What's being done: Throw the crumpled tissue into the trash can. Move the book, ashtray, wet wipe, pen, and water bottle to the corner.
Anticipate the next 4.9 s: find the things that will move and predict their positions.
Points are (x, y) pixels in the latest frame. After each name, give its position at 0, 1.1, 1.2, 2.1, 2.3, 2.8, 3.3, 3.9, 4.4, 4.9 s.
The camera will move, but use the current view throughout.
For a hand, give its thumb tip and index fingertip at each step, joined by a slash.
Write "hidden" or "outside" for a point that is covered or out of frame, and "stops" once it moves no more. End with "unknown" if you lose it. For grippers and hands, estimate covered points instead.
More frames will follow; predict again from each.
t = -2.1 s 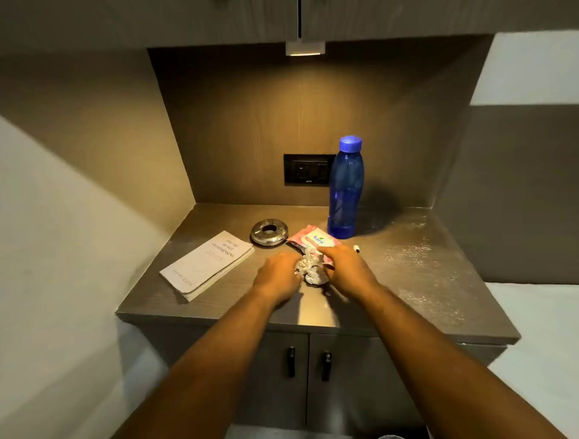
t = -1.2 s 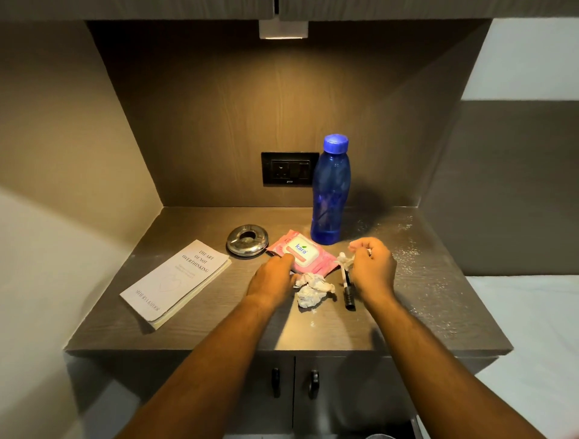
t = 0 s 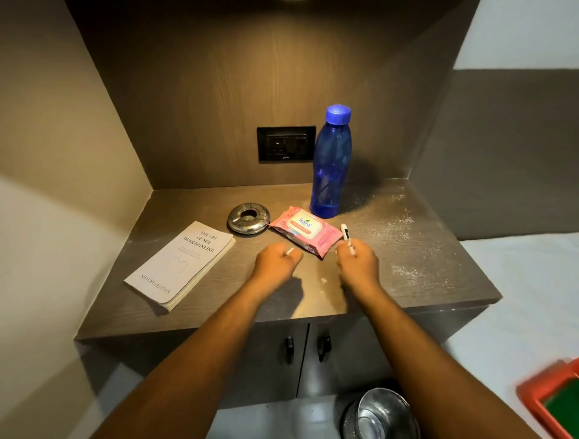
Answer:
white paperback book: (180, 264) (180, 264) (180, 264) (180, 264) (180, 264) (184, 259) (154, 243) (148, 202) stops
round metal ashtray: (248, 219) (248, 219) (248, 219) (248, 219) (248, 219) (248, 219) (248, 219) (248, 219) (242, 219) (196, 210)
left hand: (297, 250)/(294, 262) (386, 411)/(386, 425) (381, 406)/(385, 424) (312, 363)/(309, 363) (222, 310)/(224, 312) (151, 277)/(150, 267) (144, 272)/(140, 264) (138, 236)/(145, 231) (211, 214)/(216, 211) (183, 208)/(179, 201)
right hand: (342, 244)/(334, 253) (412, 407)/(399, 416) (415, 408)/(399, 415) (325, 330)/(320, 359) (254, 305)/(254, 324) (163, 289)/(185, 268) (171, 274)/(178, 263) (173, 241)/(175, 236) (245, 205)/(255, 205) (209, 205)/(209, 204)

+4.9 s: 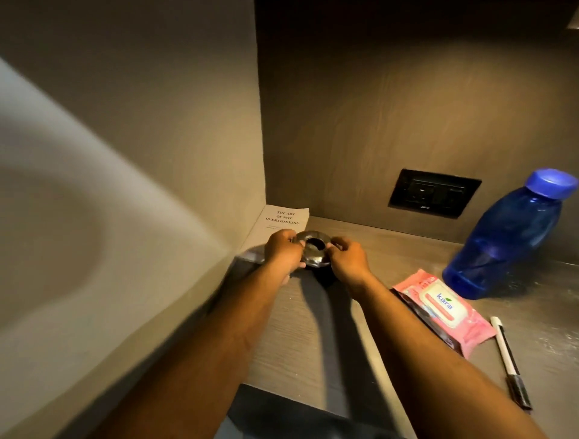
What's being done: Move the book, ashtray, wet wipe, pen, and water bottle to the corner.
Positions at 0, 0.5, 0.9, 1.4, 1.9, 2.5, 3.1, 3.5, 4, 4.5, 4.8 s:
round metal ashtray: (314, 248) (268, 232) stops
pink wet wipes pack: (443, 310) (443, 310) (443, 310) (429, 294) (321, 216) (282, 213) (297, 215) stops
white marker pen with black cap: (509, 362) (509, 362) (509, 362) (509, 362) (509, 362) (509, 362) (500, 337) (417, 281) (303, 251) (306, 238) (303, 246)
left hand: (301, 242)/(296, 231) (256, 248)/(258, 239) (356, 263)/(358, 260) (403, 281)/(412, 283) (304, 206)/(304, 209) (271, 220)/(267, 216) (442, 322)/(439, 319) (427, 320)/(419, 307) (302, 275)/(305, 268) (326, 260)/(314, 253) (425, 278)/(419, 255)
right hand: (329, 246)/(326, 242) (282, 249)/(278, 247) (432, 264)/(427, 274) (454, 307)/(453, 309) (336, 238)/(330, 230) (295, 226)/(291, 217) (492, 343)/(508, 354) (413, 287)/(414, 295) (305, 250)/(306, 254) (393, 253)/(391, 254) (472, 227)/(565, 222)

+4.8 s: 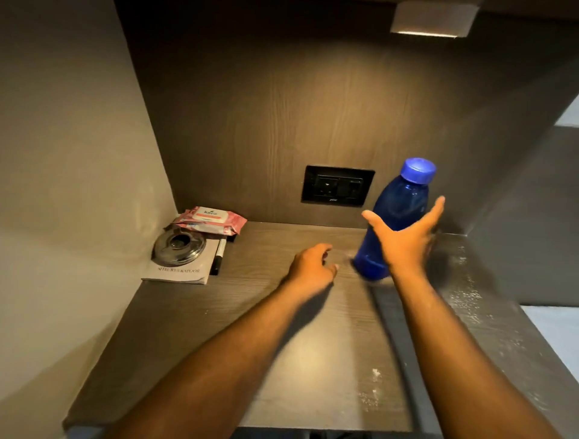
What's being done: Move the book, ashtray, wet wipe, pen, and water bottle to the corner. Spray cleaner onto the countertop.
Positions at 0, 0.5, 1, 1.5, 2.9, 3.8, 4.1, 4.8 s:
blue water bottle: (394, 217) (290, 196) (136, 249) (124, 248) stops
left hand: (336, 267)/(330, 245) (277, 275)/(272, 267) (126, 319)/(124, 285) (155, 331)/(143, 305) outside outside outside outside
right hand: (364, 215)/(434, 201) (267, 209)/(306, 180) (93, 271)/(140, 219) (138, 270)/(179, 226) outside outside outside outside

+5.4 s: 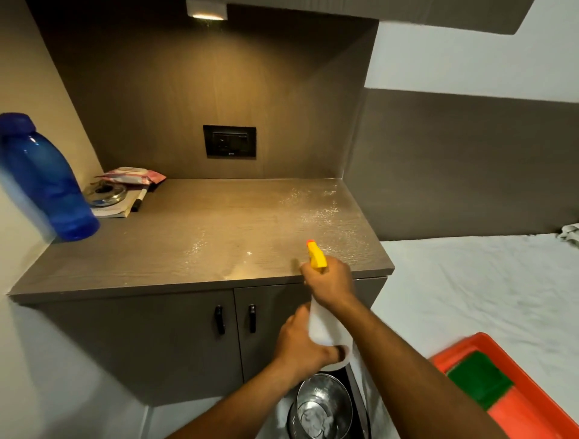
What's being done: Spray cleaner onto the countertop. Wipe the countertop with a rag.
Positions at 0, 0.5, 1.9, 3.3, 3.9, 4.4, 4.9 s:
white spray bottle with yellow nozzle: (326, 312) (464, 359) (548, 430) hidden hidden hidden hidden
green cleaning rag: (479, 379) (479, 379) (487, 379) (198, 251) (233, 258) (153, 253) (212, 241)
left hand: (351, 351)/(322, 309) (461, 401)/(444, 340) (479, 380)/(473, 381) (122, 239)/(121, 224) (121, 245)/(121, 230) (116, 245)/(120, 231) (115, 245)/(118, 230)
right hand: (301, 261)/(308, 279) (462, 328)/(470, 350) (488, 393)/(488, 402) (175, 238)/(195, 222) (219, 249)/(225, 232) (120, 251)/(142, 230) (186, 235)/(204, 218)

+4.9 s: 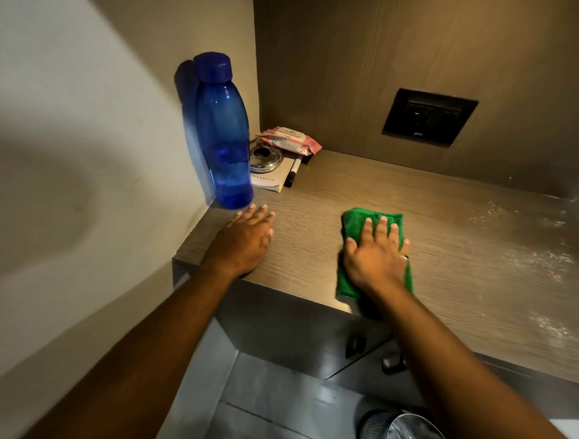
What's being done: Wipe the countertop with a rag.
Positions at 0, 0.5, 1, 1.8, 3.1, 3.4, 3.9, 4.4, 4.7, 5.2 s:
green cleaning rag: (375, 253) (512, 307) (447, 282) (439, 270) (538, 244) (374, 201) (456, 198) (522, 220) (506, 214) (576, 230)
left hand: (270, 228)/(274, 209) (344, 231)/(341, 204) (370, 237)/(358, 213) (372, 237)/(361, 212) (376, 235)/(362, 209) (373, 237)/(358, 214) (374, 232)/(356, 203) (375, 233)/(356, 206) (455, 219)/(440, 194) (458, 220)/(442, 194)
right hand: (349, 238)/(370, 218) (498, 297)/(506, 272) (418, 277)/(428, 246) (415, 261)/(419, 231) (512, 228)/(541, 223) (351, 201)/(355, 181) (447, 192)/(450, 175) (495, 209)/(510, 195) (495, 209)/(506, 191) (572, 217)/outside

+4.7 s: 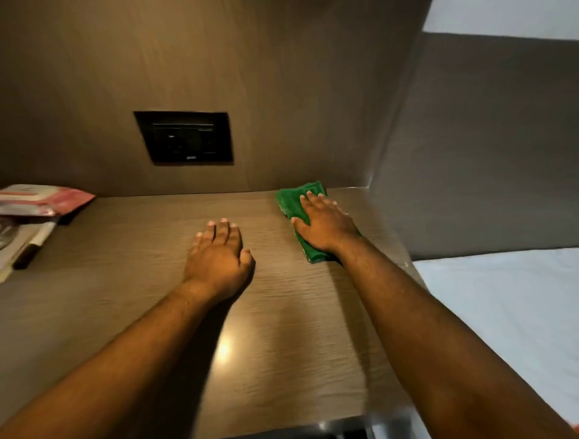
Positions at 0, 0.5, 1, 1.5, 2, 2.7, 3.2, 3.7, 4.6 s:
green cleaning rag: (309, 219) (376, 214) (427, 337) (362, 216) (428, 329) (191, 308) (143, 312) outside (107, 405)
left hand: (247, 245)/(234, 218) (253, 244)/(237, 217) (252, 245)/(236, 220) (252, 244)/(235, 219) (250, 246)/(235, 224) (115, 297)/(116, 266) (178, 300)/(171, 261) outside (82, 382)/(55, 404)
right hand: (295, 218)/(305, 195) (367, 204)/(379, 204) (397, 339)/(412, 287) (341, 213)/(359, 193) (398, 322)/(418, 286) (219, 277)/(228, 251) (250, 304)/(265, 279) (204, 316)/(224, 285) (123, 373)/(146, 369)

